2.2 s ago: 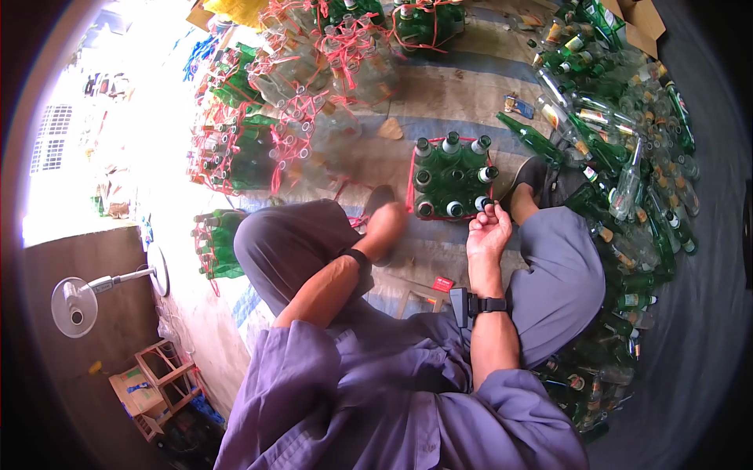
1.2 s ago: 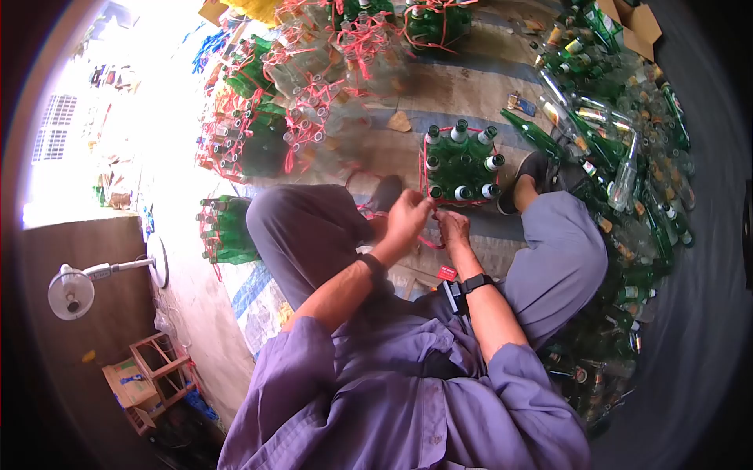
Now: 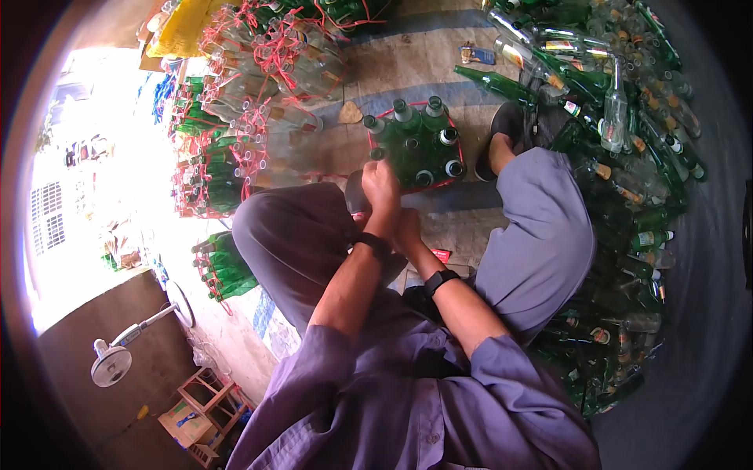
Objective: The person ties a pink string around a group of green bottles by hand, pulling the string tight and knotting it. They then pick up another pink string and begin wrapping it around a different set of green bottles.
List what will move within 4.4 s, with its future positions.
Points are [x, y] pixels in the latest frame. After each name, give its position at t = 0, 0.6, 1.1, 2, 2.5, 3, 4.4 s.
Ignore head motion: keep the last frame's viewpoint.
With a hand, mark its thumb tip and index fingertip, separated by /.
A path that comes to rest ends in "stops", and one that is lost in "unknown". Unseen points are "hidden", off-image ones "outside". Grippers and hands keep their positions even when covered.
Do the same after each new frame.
pink string: [406, 194] [405, 192] [396, 196] [397, 199] [397, 204] [399, 207] [366, 151]
left hand: [382, 157]/[385, 163] [387, 156]/[378, 148] [384, 154]/[375, 145] [382, 154]/[376, 151] [380, 157]/[376, 152] [377, 160]/[376, 154] [375, 164]/[379, 163]
right hand: [380, 214]/[387, 219] [392, 219]/[396, 224] [394, 223]/[395, 223] [400, 218]/[402, 218] [403, 218]/[404, 222] [408, 220]/[410, 222] [408, 182]/[417, 170]

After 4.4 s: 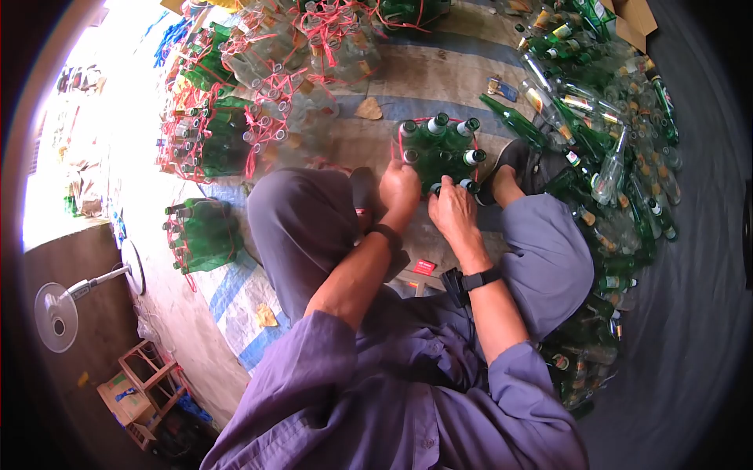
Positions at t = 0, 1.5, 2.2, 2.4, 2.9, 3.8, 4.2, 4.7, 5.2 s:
single green glass bottle: hidden hidden hidden hidden hidden hidden hidden [452, 182] [514, 190]
right hand: [436, 191]/[446, 181] [439, 149]/[450, 144] [437, 170]/[443, 167] [437, 170]/[445, 168] [433, 148]/[443, 145] [435, 142]/[443, 135] [437, 141]/[446, 132] [448, 163]/[456, 160] [433, 200]/[450, 186]

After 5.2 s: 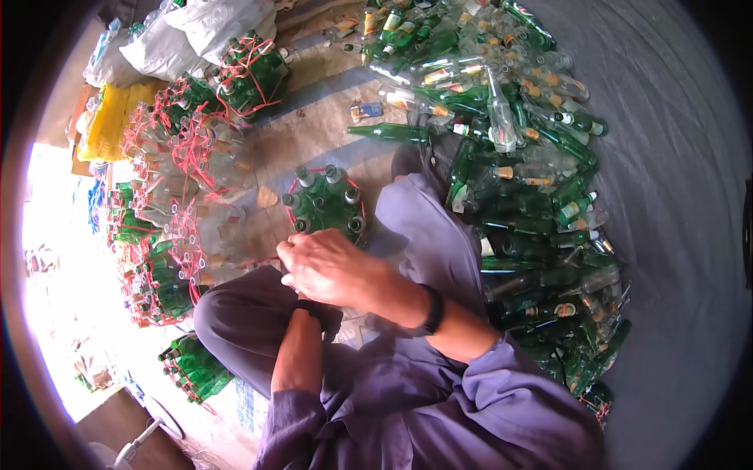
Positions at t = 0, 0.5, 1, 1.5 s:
single green glass bottle: [392, 205] [447, 180] hidden hidden
right hand: [289, 275]/[295, 256] [441, 163]/[448, 152] [397, 132]/[396, 121] [372, 140]/[371, 126]

